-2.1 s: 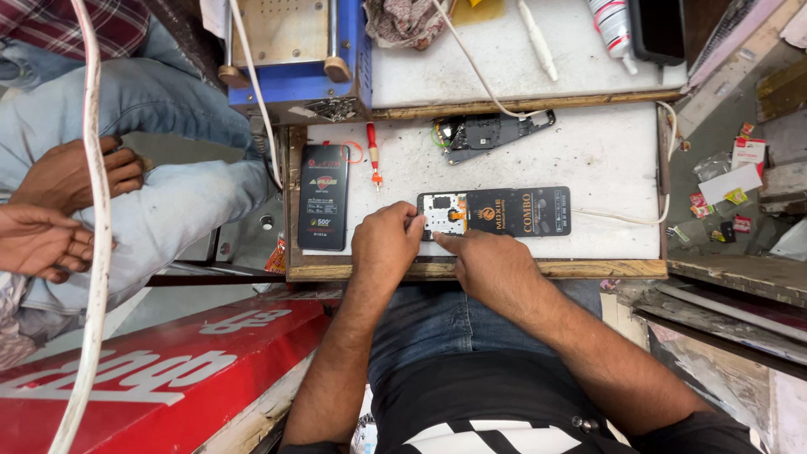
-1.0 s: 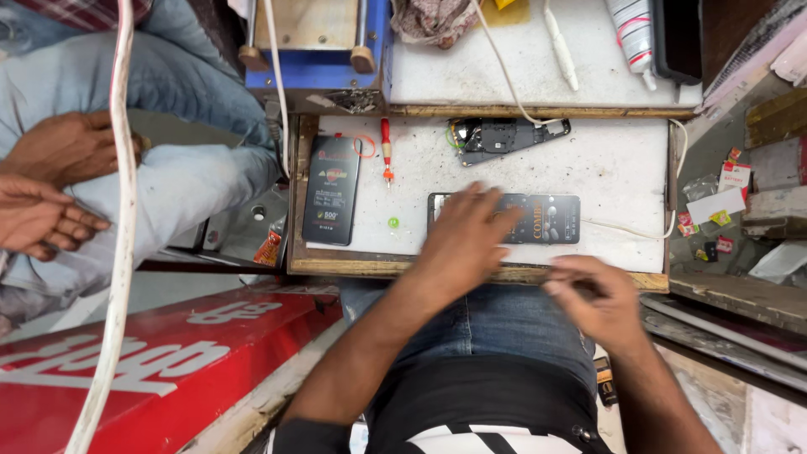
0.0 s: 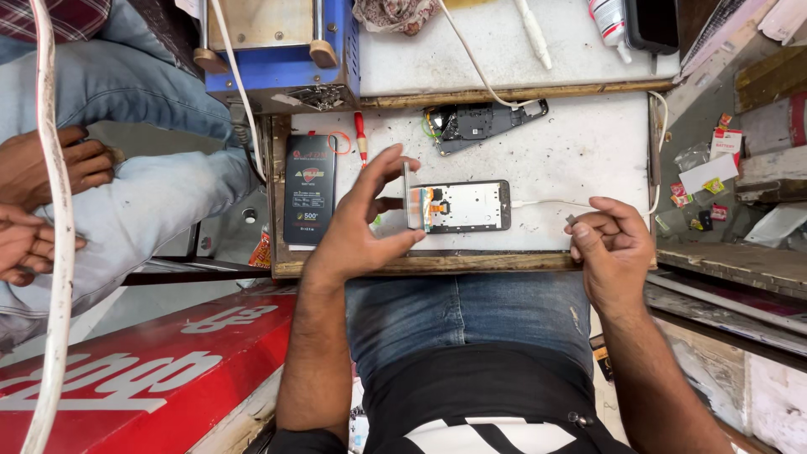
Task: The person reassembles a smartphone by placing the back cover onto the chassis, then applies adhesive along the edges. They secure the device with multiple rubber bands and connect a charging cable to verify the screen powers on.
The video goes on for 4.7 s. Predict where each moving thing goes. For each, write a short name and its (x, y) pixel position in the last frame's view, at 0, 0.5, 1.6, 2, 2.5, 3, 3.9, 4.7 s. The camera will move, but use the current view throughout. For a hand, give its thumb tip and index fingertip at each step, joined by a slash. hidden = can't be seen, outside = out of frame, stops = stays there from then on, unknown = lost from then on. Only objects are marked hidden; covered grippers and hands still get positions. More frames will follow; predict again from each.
black COMBO phone display panel: (412, 199) (385, 204) (380, 210) stops
tiny dark phone component: (571, 219) (559, 216) (498, 220) (485, 246) (492, 235) hidden hidden hidden
left hand: (420, 238)/(400, 148) (374, 232)/(334, 156) (353, 206)/(335, 180) (481, 252)/(481, 234) (482, 241)/(481, 233) (485, 195)/(483, 186) (489, 215)/(493, 211) (493, 206)/(493, 200)
right hand: (580, 227)/(592, 203) (569, 223)/(575, 201) (506, 228)/(509, 202) (498, 249)/(500, 210) (515, 235)/(508, 209) (502, 238)/(531, 168) (495, 243)/(522, 158) (499, 240)/(523, 159)

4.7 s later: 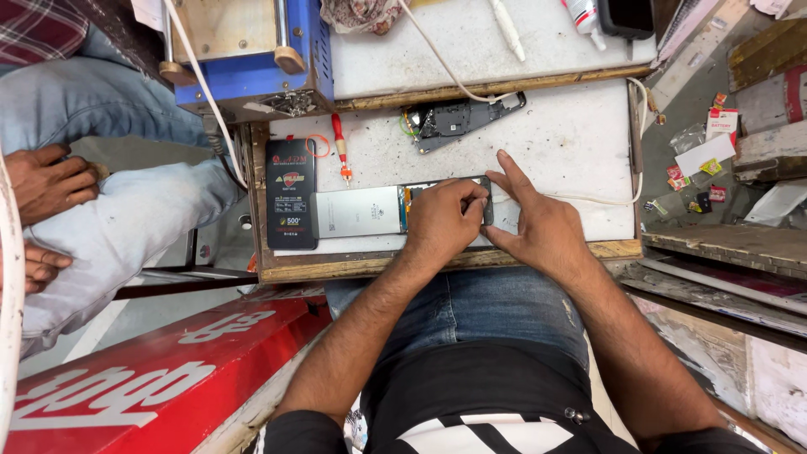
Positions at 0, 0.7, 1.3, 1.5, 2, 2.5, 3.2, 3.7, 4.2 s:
left hand: (480, 201)/(481, 196) (481, 213)/(483, 213) (484, 217)/(487, 216) (482, 221)/(486, 221) (473, 224)/(487, 219) (438, 239)/(448, 228) (445, 247)/(445, 239) (442, 240)/(443, 233) (443, 225)/(442, 224)
right hand: (489, 235)/(508, 152) (494, 233)/(504, 152) (490, 231)/(494, 161) (490, 234)/(495, 164) (489, 232)/(493, 165) (489, 235)/(488, 228) (479, 229)/(482, 220) (496, 230)/(485, 223) (489, 233)/(476, 189)

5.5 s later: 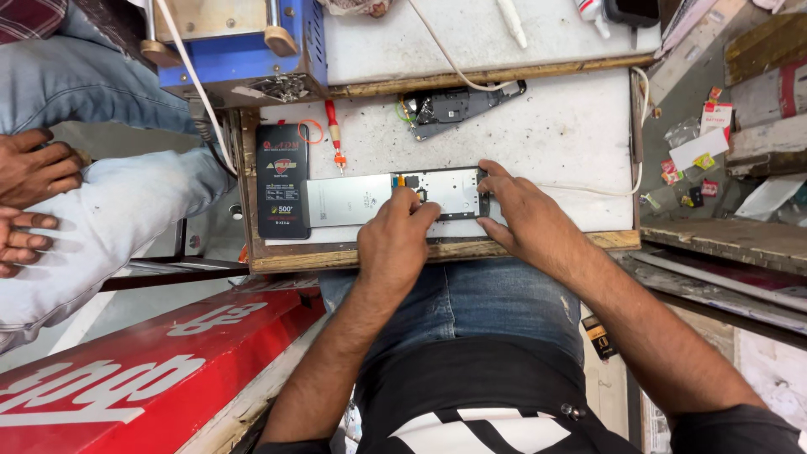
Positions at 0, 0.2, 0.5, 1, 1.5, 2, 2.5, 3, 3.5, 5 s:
black COMBO phone display panel: (351, 199) (351, 199) (351, 199) (351, 199) (351, 199) (351, 199) (351, 199) (351, 199) (351, 199) (453, 181)
left hand: (425, 222)/(435, 210) (480, 214)/(483, 206) (422, 222)/(434, 209) (435, 215)/(442, 205) (472, 216)/(477, 212) (479, 215)/(479, 209) (472, 217)/(477, 208) (289, 129)/(282, 125) (342, 193)/(321, 158) (369, 210)/(327, 153)
right hand: (485, 228)/(488, 188) (492, 225)/(489, 186) (485, 226)/(489, 180) (485, 222)/(490, 179) (489, 223)/(492, 185) (490, 224)/(493, 186) (488, 223)/(489, 188) (491, 219)/(491, 211) (474, 250)/(471, 221) (433, 219)/(451, 138)

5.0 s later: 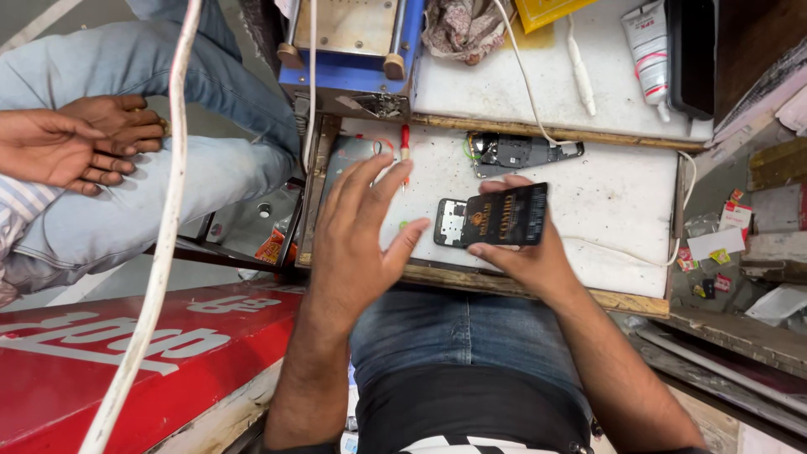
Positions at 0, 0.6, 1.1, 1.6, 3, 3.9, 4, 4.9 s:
black COMBO phone display panel: (507, 216) (524, 228) (524, 231) (536, 235) stops
white and red glue tube: (649, 53) (649, 53) (649, 53) (649, 53) (709, 16) (455, 288) (447, 284) (434, 275)
small white glue cap: (664, 113) (664, 113) (664, 113) (664, 113) hidden (507, 277) (502, 276) (547, 180)
small green sticker tab: hidden hidden (407, 220) (391, 204) stops
left hand: (426, 226)/(407, 167) (403, 229)/(401, 216) (411, 228)/(407, 206) (361, 207)/(352, 192) (415, 240)/(416, 231) (442, 309)/(446, 276) (434, 303)/(437, 272) (421, 297)/(422, 267)
right hand: (472, 250)/(504, 180) (519, 252)/(544, 191) (555, 250)/(565, 198) (595, 246)/(598, 211) (682, 10)/outside (513, 276)/(503, 267) (513, 276)/(504, 269) (495, 265)/(495, 262)

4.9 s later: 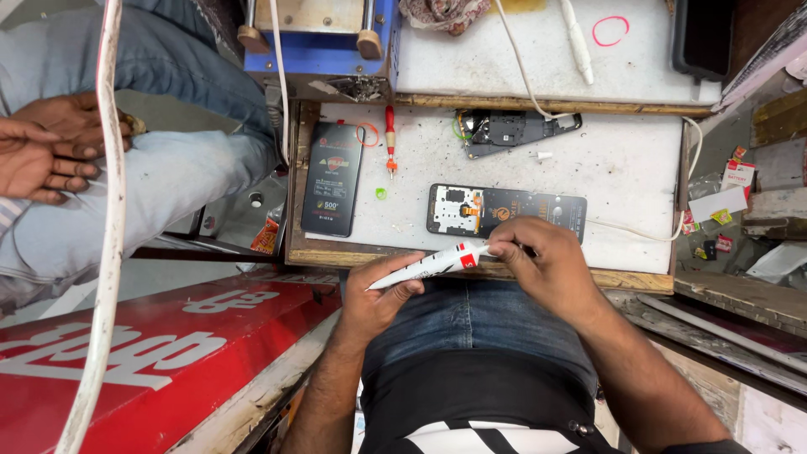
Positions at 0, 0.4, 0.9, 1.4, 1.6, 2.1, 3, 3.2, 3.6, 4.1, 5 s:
white and red glue tube: (429, 266) (381, 233) (421, 225) (420, 225) (420, 224) (416, 224) (394, 221) (395, 222) (396, 232) (396, 246) (390, 258)
left hand: (419, 285)/(418, 254) (381, 244)/(369, 224) (422, 237)/(410, 217) (421, 237)/(410, 219) (419, 237)/(408, 218) (415, 234)/(403, 218) (393, 229)/(380, 217) (394, 229)/(381, 218) (396, 242)/(381, 231) (396, 259)/(382, 248) (391, 265)/(378, 255)
right hand: (492, 248)/(493, 244) (480, 268)/(474, 249) (425, 298)/(421, 261) (424, 299)/(420, 262) (424, 298)/(420, 262) (424, 298)/(419, 260) (424, 297)/(417, 258) (424, 297)/(418, 257) (424, 296)/(417, 256) (423, 296)/(418, 255) (440, 293)/(431, 277)

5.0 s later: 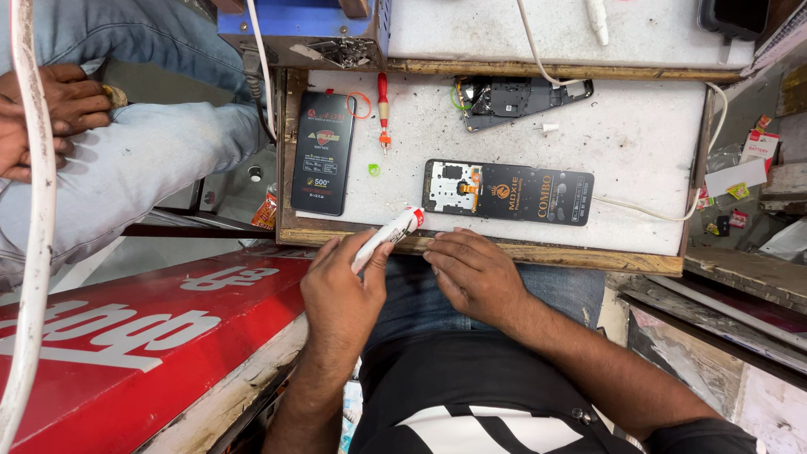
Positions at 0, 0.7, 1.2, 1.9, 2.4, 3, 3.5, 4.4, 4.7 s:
white and red glue tube: (387, 236) (374, 210) (376, 198) (381, 184) (384, 172) (389, 148) (385, 147) (365, 142) (380, 166)
left hand: (387, 244)/(373, 234) (371, 212)/(363, 201) (375, 196)/(362, 185) (385, 184)/(370, 175) (390, 168)/(376, 159) (393, 144)/(381, 138) (389, 142)/(373, 135) (375, 147)/(363, 130) (376, 178)/(390, 166)
right hand: (439, 272)/(430, 256) (440, 273)/(430, 257) (439, 274)/(429, 257) (433, 268)/(429, 245) (435, 262)/(428, 237) (435, 259)/(429, 235) (436, 259)/(430, 235) (439, 263)/(433, 241) (533, 227)/(534, 185)

